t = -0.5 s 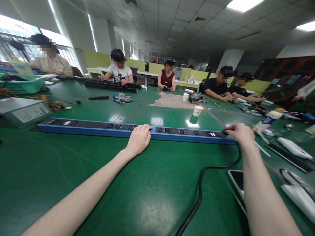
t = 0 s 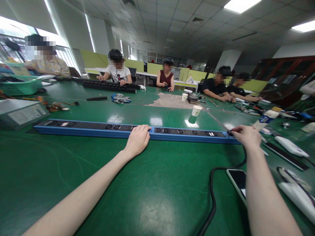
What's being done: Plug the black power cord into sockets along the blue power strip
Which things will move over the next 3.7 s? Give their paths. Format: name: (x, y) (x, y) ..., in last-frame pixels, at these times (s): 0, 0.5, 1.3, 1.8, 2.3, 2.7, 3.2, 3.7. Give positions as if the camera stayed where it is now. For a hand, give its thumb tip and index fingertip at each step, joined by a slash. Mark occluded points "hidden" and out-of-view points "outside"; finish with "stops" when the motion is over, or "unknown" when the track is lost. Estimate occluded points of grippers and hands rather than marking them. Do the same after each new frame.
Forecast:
black power cord: (212, 173) (212, 174) (213, 172) (197, 166) (189, 165) (182, 164) (181, 165) (208, 172)
right hand: (232, 131)/(234, 131) (230, 132)/(230, 131) (232, 130)/(234, 130) (243, 127)/(245, 127) unknown

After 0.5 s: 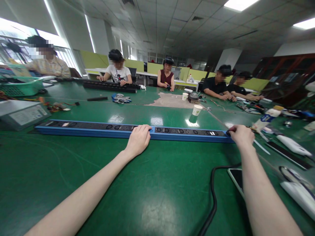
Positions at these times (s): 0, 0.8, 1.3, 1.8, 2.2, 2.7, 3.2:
black power cord: (213, 173) (214, 172) (198, 166) (189, 164) (183, 164) (181, 165) (209, 172)
right hand: (231, 131)/(231, 130) (233, 130)/(235, 129) (245, 126)/(246, 126) unknown

